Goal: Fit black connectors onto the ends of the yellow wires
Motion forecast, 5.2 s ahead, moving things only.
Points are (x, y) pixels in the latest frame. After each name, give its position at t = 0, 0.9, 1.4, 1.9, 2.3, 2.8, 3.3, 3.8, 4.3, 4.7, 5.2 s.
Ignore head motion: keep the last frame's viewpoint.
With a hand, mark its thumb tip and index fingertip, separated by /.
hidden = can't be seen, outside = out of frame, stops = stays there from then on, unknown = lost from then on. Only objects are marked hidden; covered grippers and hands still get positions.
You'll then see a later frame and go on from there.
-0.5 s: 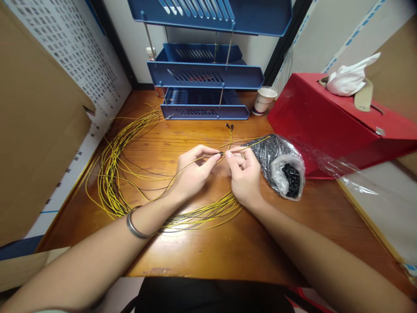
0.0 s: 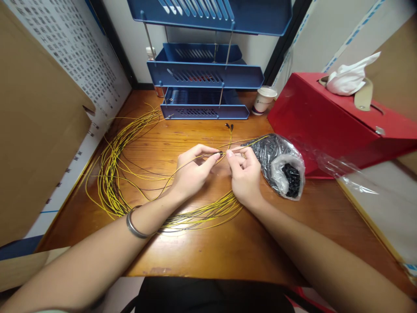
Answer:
yellow and brown wire pair: (194, 160) (194, 161) (194, 162) (194, 162) (193, 162) (191, 159) (187, 158) (181, 155) (179, 155) (177, 155) (174, 155)
left hand: (222, 156)/(219, 155) (221, 156)/(220, 155) (221, 156)/(219, 155) (220, 157)/(216, 158) (221, 158)/(215, 159) stops

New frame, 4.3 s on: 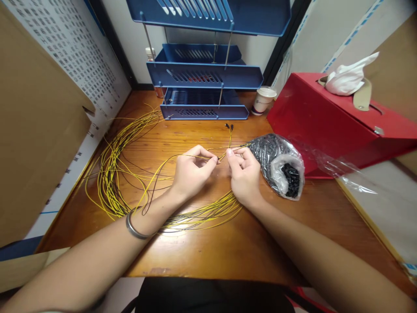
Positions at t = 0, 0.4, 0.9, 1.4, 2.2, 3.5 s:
yellow and brown wire pair: (179, 156) (176, 156) (173, 156) (169, 152) (164, 149) (159, 144)

